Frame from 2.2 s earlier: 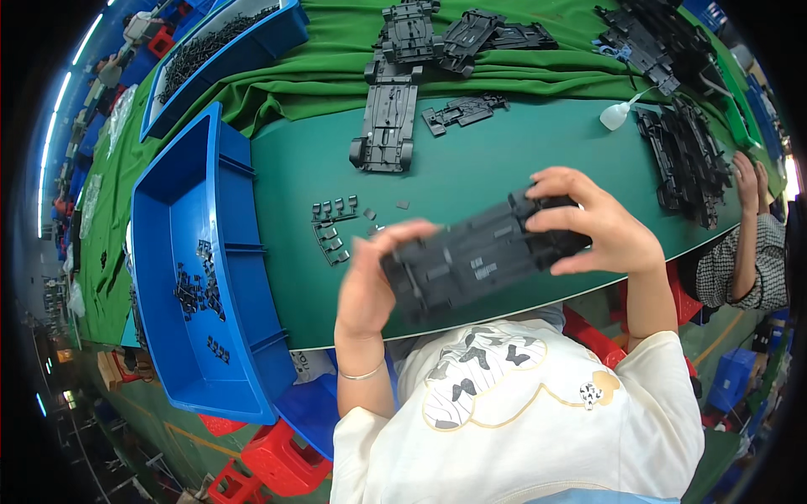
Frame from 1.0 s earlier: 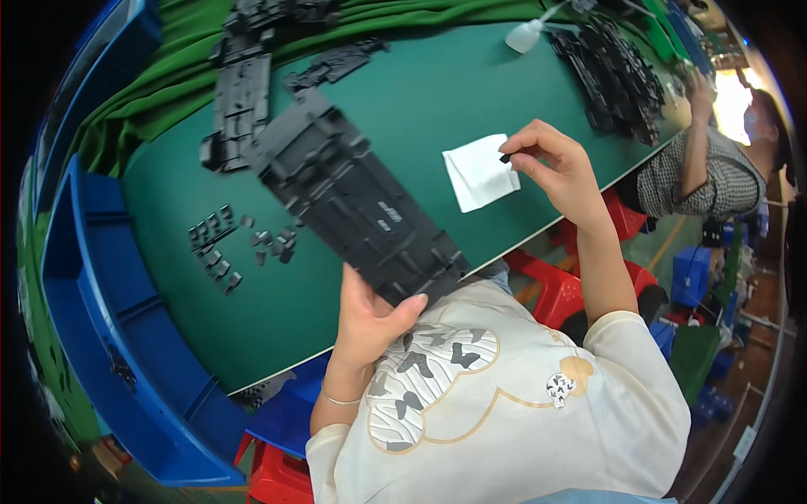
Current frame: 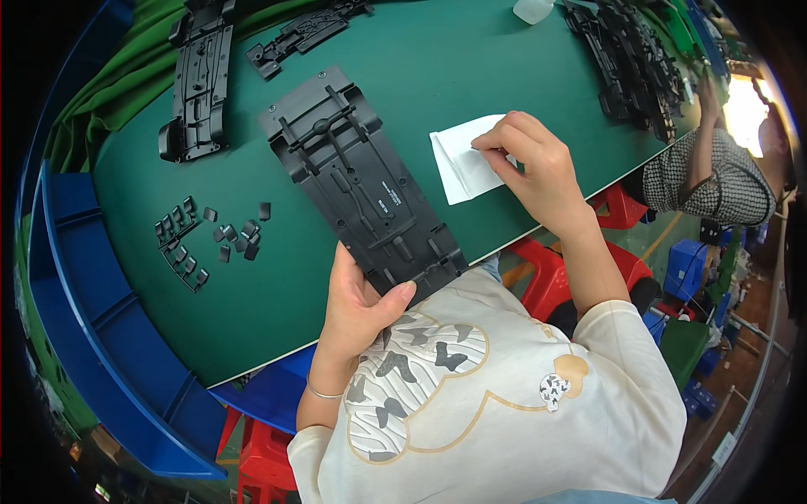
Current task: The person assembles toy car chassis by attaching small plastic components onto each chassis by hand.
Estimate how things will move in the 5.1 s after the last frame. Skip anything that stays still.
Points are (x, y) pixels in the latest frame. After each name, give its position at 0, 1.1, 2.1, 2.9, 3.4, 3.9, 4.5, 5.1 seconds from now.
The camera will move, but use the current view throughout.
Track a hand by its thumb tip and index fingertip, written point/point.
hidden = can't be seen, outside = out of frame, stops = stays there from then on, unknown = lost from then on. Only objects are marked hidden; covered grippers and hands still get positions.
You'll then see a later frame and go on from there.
black toy car chassis: (366, 186) (361, 186) (343, 180) (338, 180) (348, 183) (349, 178) (344, 173) (342, 172)
small black plastic part: (477, 149) (534, 139) (522, 187) (560, 199) (469, 233) (458, 232) (447, 231) (445, 233)
left hand: (415, 285)/(380, 215) (411, 284)/(375, 213) (419, 286)/(373, 220) (417, 290)/(372, 222) (424, 285)/(374, 218) (431, 283)/(387, 225) (432, 284)/(395, 234) (433, 285)/(399, 239)
right hand: (493, 154)/(493, 146) (533, 144)/(543, 140) (519, 190)/(537, 194) (559, 208)/(578, 195) (475, 235)/(480, 236) (467, 234)/(469, 234) (459, 239)/(458, 234) (456, 241)/(453, 233)

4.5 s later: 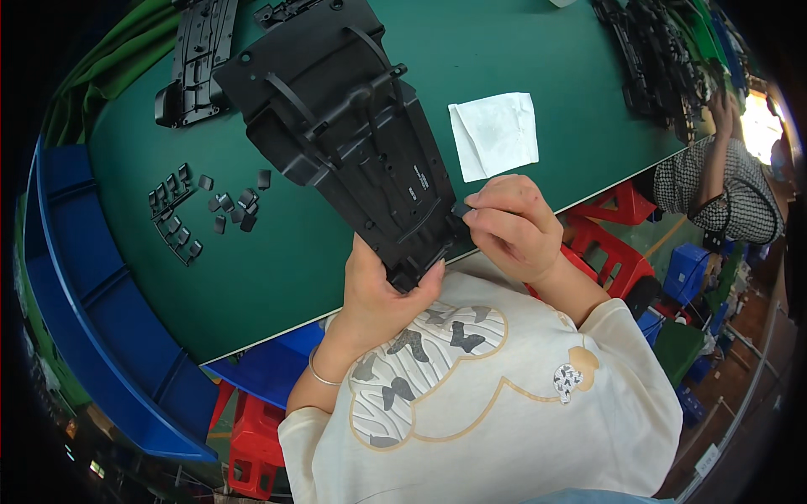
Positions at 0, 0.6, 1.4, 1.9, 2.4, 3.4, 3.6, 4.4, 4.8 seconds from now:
black toy car chassis: (353, 141) (351, 141) (353, 148) (369, 173) (321, 146) (355, 147) (341, 155) stops
small black plastic part: (462, 210) (459, 212) (457, 210) (461, 207) (465, 203) (455, 213) (439, 203) stops
small black plastic part: (264, 179) (264, 179) hidden hidden hidden (518, 135) (508, 125) (505, 124) (580, 116)
left hand: (440, 265)/(404, 210) (441, 267)/(408, 216) (440, 270)/(421, 231) (436, 262)/(430, 241) (441, 266)/(408, 215) (423, 276)/(382, 194) (415, 266)/(370, 193) (421, 263)/(376, 192) unknown
right hand: (472, 220)/(473, 214) (469, 221)/(468, 213) (469, 220)/(467, 213) (466, 203)/(462, 223) (509, 157)/(486, 186) (529, 139)/(528, 126) (521, 127)/(521, 118) (521, 135)/(526, 130) (588, 119)/(575, 119)

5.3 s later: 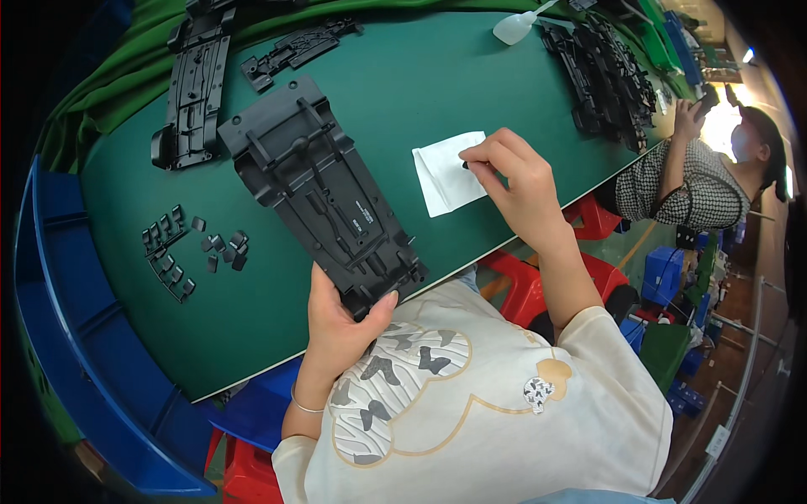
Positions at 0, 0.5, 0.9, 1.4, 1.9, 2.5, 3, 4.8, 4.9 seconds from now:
black toy car chassis: (323, 197) (322, 198) (322, 195) (321, 198) (323, 196) (322, 195) (320, 197) (306, 187) (307, 187)
small black plastic part: (411, 239) (410, 240) (411, 238) (408, 239) (410, 238) (411, 238) (410, 239) (386, 217) (387, 217)
small black plastic part: (467, 164) (459, 164) (458, 166) (518, 170) (461, 169) (454, 172) (501, 170) (377, 293) (377, 293)
left hand: (394, 295)/(350, 232) (394, 297)/(350, 235) (395, 296)/(351, 235) (391, 296)/(346, 235) (396, 294)/(350, 232) (395, 293)/(352, 234) (395, 295)/(350, 235) (397, 291)/(364, 260) (397, 291)/(364, 260)
right hand: (479, 165)/(477, 155) (471, 167)/(470, 160) (475, 169)/(471, 161) (530, 164)/(510, 154) (475, 173)/(474, 163) (470, 177)/(466, 171) (511, 168)/(500, 157) (396, 311)/(382, 297) (396, 310)/(382, 296)

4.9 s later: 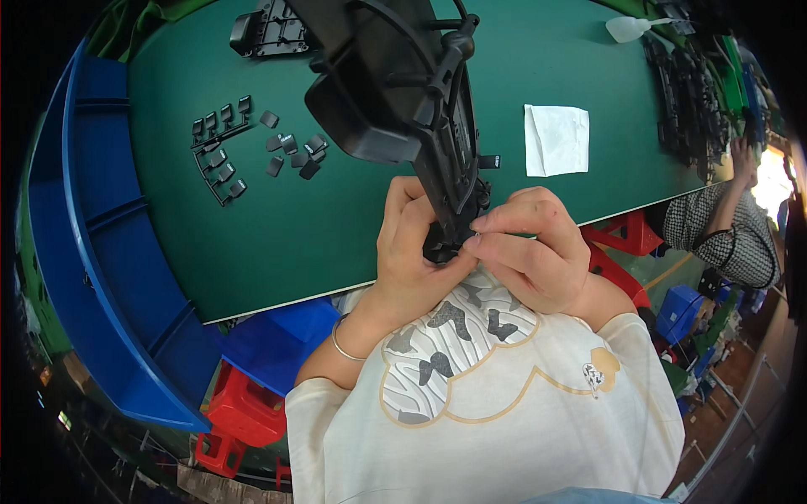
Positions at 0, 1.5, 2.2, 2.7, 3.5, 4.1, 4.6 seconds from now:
black toy car chassis: (410, 107) (427, 122) (505, 144) (509, 162) (403, 163) (354, 128) (351, 113)
small black plastic part: (489, 161) hidden hidden hidden hidden (464, 153) (467, 148)
small black plastic part: (472, 234) (461, 235) hidden hidden hidden (440, 236) (444, 230)
left hand: (477, 242)/(457, 199) (465, 233)/(446, 202) (473, 240)/(438, 189) (459, 230)/(441, 191) (461, 237)/(448, 212) (456, 225)/(439, 208) (465, 227)/(431, 197)
right hand: (483, 258)/(481, 238) (503, 219)/(487, 237) (463, 234)/(478, 259) (469, 241)/(471, 254) (458, 241)/(460, 259) (442, 233)/(457, 258) (451, 225)/(462, 253)

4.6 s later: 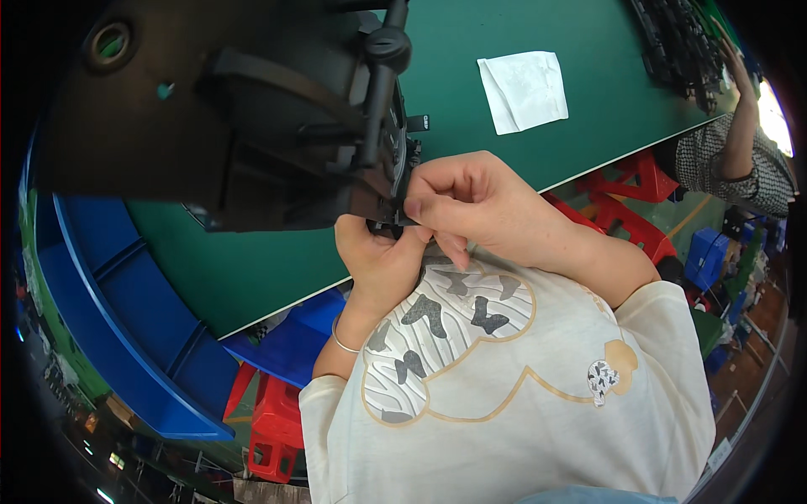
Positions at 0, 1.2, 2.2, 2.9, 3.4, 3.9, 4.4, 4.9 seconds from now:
black toy car chassis: (290, 120) (285, 123) (283, 145) (275, 134) (276, 136) (290, 119) (318, 116) (436, 70)
left hand: (434, 205)/(391, 182) (416, 204)/(368, 168) (427, 202)/(387, 175) (421, 199)/(373, 166) (421, 203)/(370, 170) (399, 196)/(345, 147) (339, 221)/(333, 128) (486, 260)/(458, 161)
right hand: (411, 207)/(430, 234) (409, 205)/(427, 230) (408, 214)/(433, 234) (408, 204)/(421, 230) (413, 215)/(420, 232) (451, 157)/(446, 178) (528, 125)/(505, 144) (575, 192)/(572, 104)

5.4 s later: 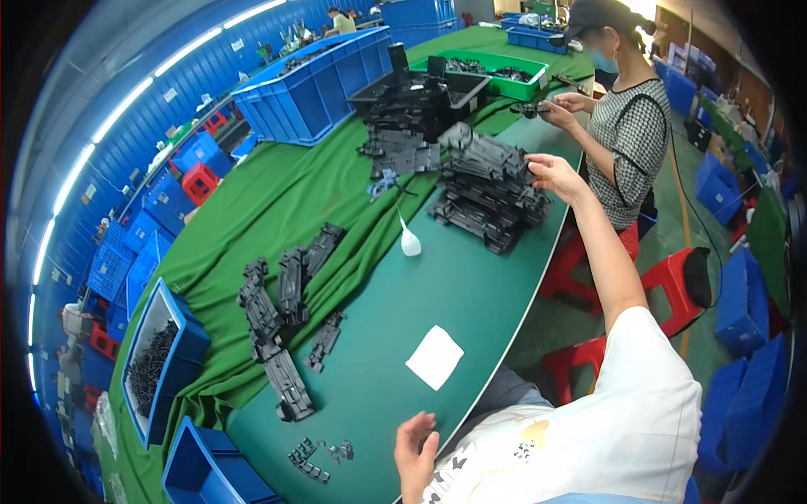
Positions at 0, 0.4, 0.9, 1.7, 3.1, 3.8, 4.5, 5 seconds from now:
black toy car chassis: (322, 247) (322, 247) (311, 256) (315, 373) (324, 461) (333, 489) (336, 483) (327, 462)
small black plastic part: hidden hidden hidden hidden hidden (345, 444) (346, 447) (342, 416)
left hand: (436, 435)/(422, 416) (428, 430)/(416, 414) (370, 488)/(369, 485) (368, 472)/(352, 466) (379, 481)/(341, 460) (347, 501)/(330, 483) (352, 488)/(335, 475) (342, 461)/(333, 445)
right hand: (531, 164)/(526, 158) (508, 181)/(507, 176) (332, 253)/(322, 238) (310, 328)/(279, 307) (311, 116)/(320, 96) (356, 338)/(348, 333) (352, 436)/(345, 432) (347, 412)/(346, 405)

